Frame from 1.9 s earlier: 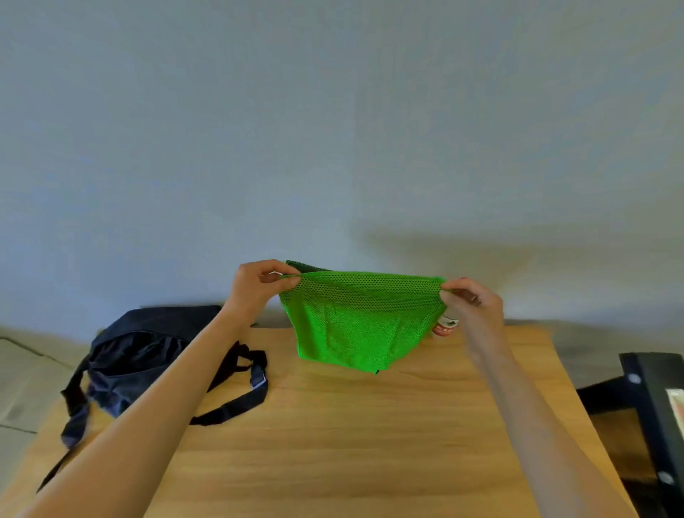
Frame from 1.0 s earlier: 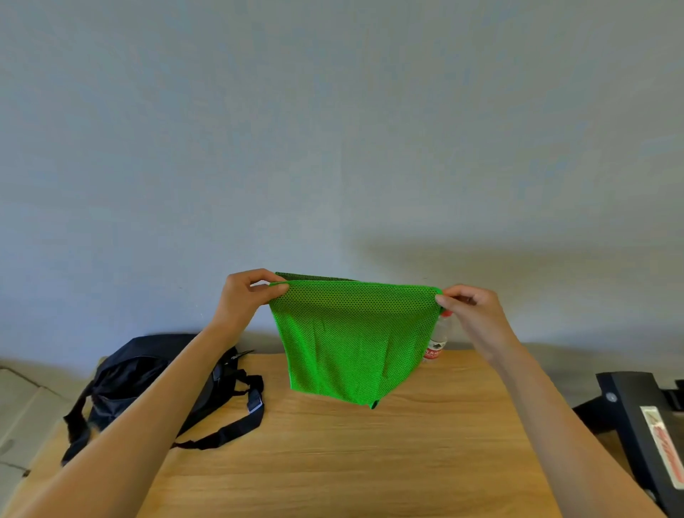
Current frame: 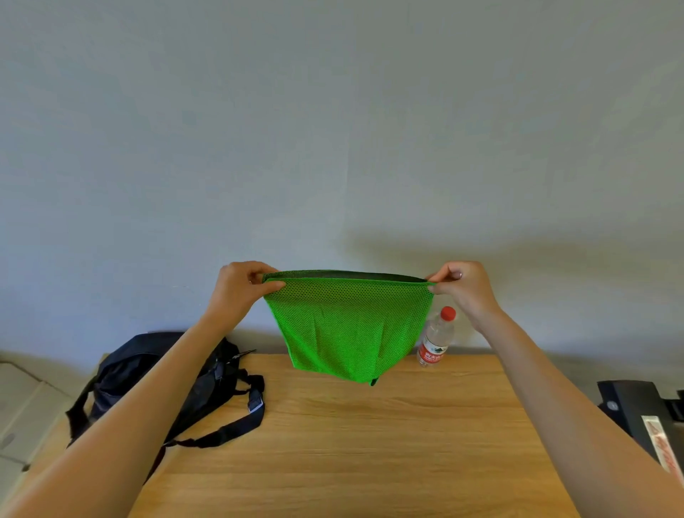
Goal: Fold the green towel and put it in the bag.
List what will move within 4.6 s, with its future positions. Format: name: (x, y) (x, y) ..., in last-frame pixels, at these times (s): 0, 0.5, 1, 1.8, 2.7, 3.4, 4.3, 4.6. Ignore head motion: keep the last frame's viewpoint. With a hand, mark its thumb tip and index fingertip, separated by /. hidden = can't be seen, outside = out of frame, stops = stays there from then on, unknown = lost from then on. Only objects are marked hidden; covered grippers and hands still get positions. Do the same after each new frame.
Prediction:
green mesh towel: (348, 324) (343, 328) (346, 341) (343, 310) (338, 463) (335, 463) (342, 423) (344, 417)
left hand: (282, 283)/(279, 278) (274, 280)/(275, 293) (277, 295)/(277, 308) (273, 277)/(273, 280) (273, 437)/(272, 445) (276, 436)/(275, 434) (292, 397)/(287, 387) (302, 401)/(297, 377)
right hand: (428, 291)/(432, 286) (427, 287)/(423, 274) (426, 304)/(417, 299) (423, 273)/(421, 257) (408, 428)/(397, 416) (377, 418)/(370, 406) (386, 389)/(386, 378) (384, 388)/(384, 374)

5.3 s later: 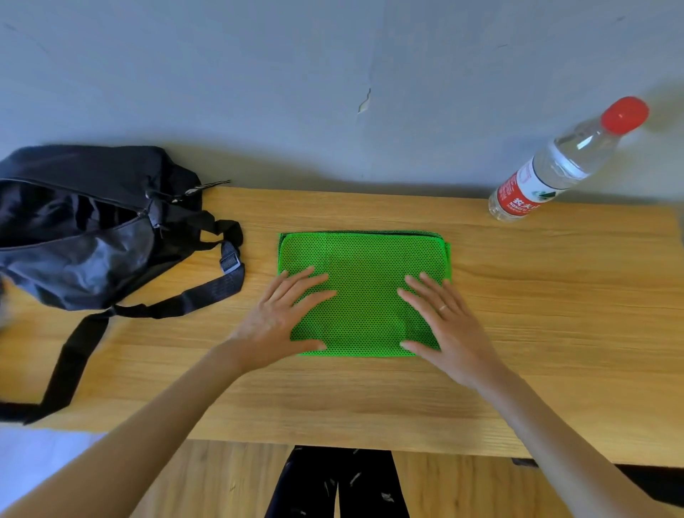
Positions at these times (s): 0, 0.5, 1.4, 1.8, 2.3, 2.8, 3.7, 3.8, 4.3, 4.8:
green mesh towel: (364, 294) (365, 293) (368, 271) (372, 271) (368, 265) (382, 271) (386, 303) (388, 299) (389, 285) (389, 282)
left hand: (327, 344)/(335, 286) (294, 344)/(293, 337) (291, 242)/(298, 242) (309, 263)/(305, 233) (353, 278)/(358, 256) (331, 315)/(360, 308) (356, 317)/(360, 320) (356, 301)/(367, 302) (372, 267)/(367, 251) (378, 271)/(352, 242)
right hand: (399, 338)/(400, 285) (436, 350)/(435, 339) (445, 252)/(447, 265) (436, 268)/(442, 236) (399, 305)/(394, 287) (392, 369)/(387, 325) (407, 317)/(400, 315) (415, 301)/(407, 301) (402, 266)/(410, 255) (397, 260)/(414, 230)

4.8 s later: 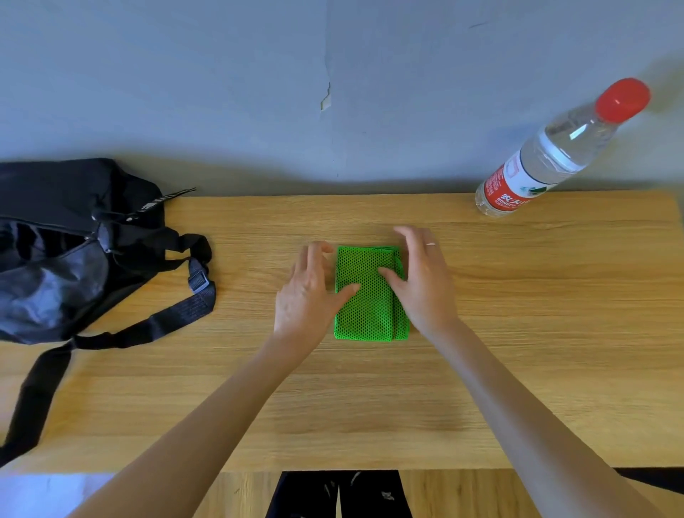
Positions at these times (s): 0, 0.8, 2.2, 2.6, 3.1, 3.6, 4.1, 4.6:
green mesh towel: (371, 294) (356, 299) (135, 258) outside outside outside outside (11, 244)
left hand: (358, 283)/(328, 252) (334, 301)/(301, 295) (44, 270)/(47, 219) outside outside outside outside outside
right hand: (378, 269)/(395, 234) (388, 283)/(402, 275) (142, 277)/(98, 225) outside outside outside outside outside

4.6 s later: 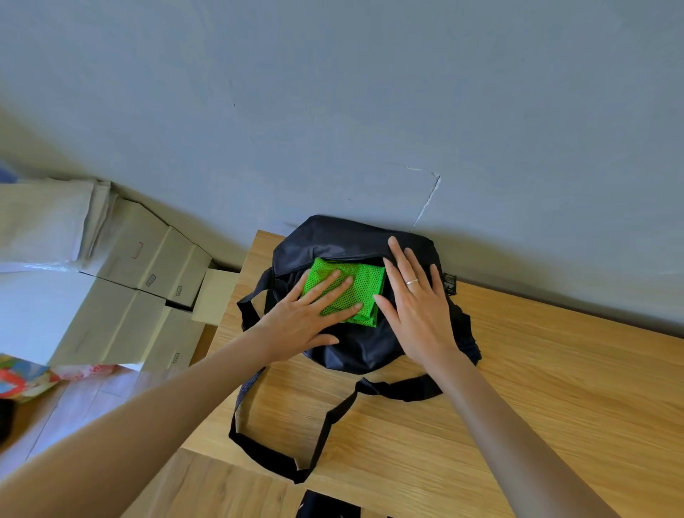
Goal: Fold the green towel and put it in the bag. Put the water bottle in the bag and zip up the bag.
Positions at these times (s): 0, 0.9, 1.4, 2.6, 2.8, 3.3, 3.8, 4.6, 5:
green mesh towel: (345, 290) (339, 273) (340, 275) (338, 282) (340, 282) (304, 273) stops
water bottle with red cap: outside outside outside outside outside outside outside outside (665, 325)
left hand: (340, 335)/(357, 297) (341, 300)/(350, 269) (290, 270)/(289, 238) (304, 323)/(296, 310) (302, 318)/(294, 310) (405, 322)/(407, 286) (647, 381)/(650, 337) outside outside
right hand: (376, 294)/(387, 260) (371, 307)/(378, 269) (318, 312)/(313, 272) (341, 336)/(354, 327) (347, 337)/(354, 323) (430, 347)/(426, 309) outside outside outside

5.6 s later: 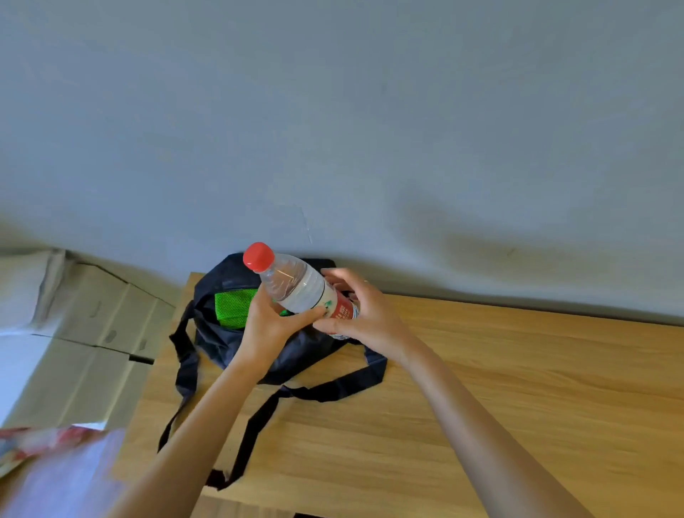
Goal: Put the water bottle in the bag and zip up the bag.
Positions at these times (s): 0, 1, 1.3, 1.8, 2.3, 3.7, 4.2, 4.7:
water bottle with red cap: (302, 290) (242, 302) (228, 301) (235, 306) (267, 294) (292, 307) (299, 313) (293, 314)
black shoulder bag: (267, 320) (267, 320) (267, 319) (266, 320) (274, 318) (282, 317) stops
left hand: (329, 309)/(299, 280) (213, 300)/(216, 284) (211, 299)/(211, 282) (222, 308)/(224, 291) (273, 308)/(258, 281) (305, 322)/(285, 302) (318, 327)/(297, 305) (277, 312)/(271, 306)
right hand: (312, 324)/(320, 274) (277, 323)/(279, 280) (306, 314)/(298, 273) (306, 286)/(301, 267) (313, 280)/(306, 264) (340, 295)/(337, 266) (328, 298)/(323, 271) (332, 296)/(324, 272)

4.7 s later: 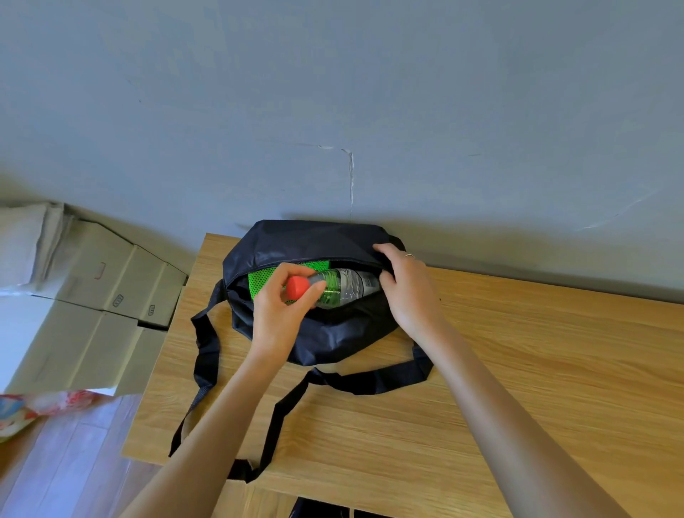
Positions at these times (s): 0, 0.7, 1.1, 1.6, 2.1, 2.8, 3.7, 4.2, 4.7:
water bottle with red cap: (347, 286) (338, 306) (343, 309) (355, 303) (355, 303) hidden hidden hidden hidden
black shoulder bag: (315, 290) (314, 294) (316, 295) (316, 293) (330, 282) (333, 280) (350, 279) (351, 278) (335, 276)
left hand: (323, 282)/(314, 275) (324, 321)/(329, 292) (324, 318)/(331, 304) (312, 325)/(299, 322) (320, 300)/(310, 298) (325, 297)/(322, 293) (430, 301)/(425, 286) (395, 296)/(403, 289) (350, 292)/(368, 285)
right hand: (384, 266)/(375, 238) (371, 271)/(365, 249) (376, 273)/(367, 252) (392, 285)/(357, 250) (395, 301)/(363, 268) (381, 302)/(378, 263) (435, 303)/(436, 262) (407, 297)/(409, 292) (413, 292)/(421, 297)

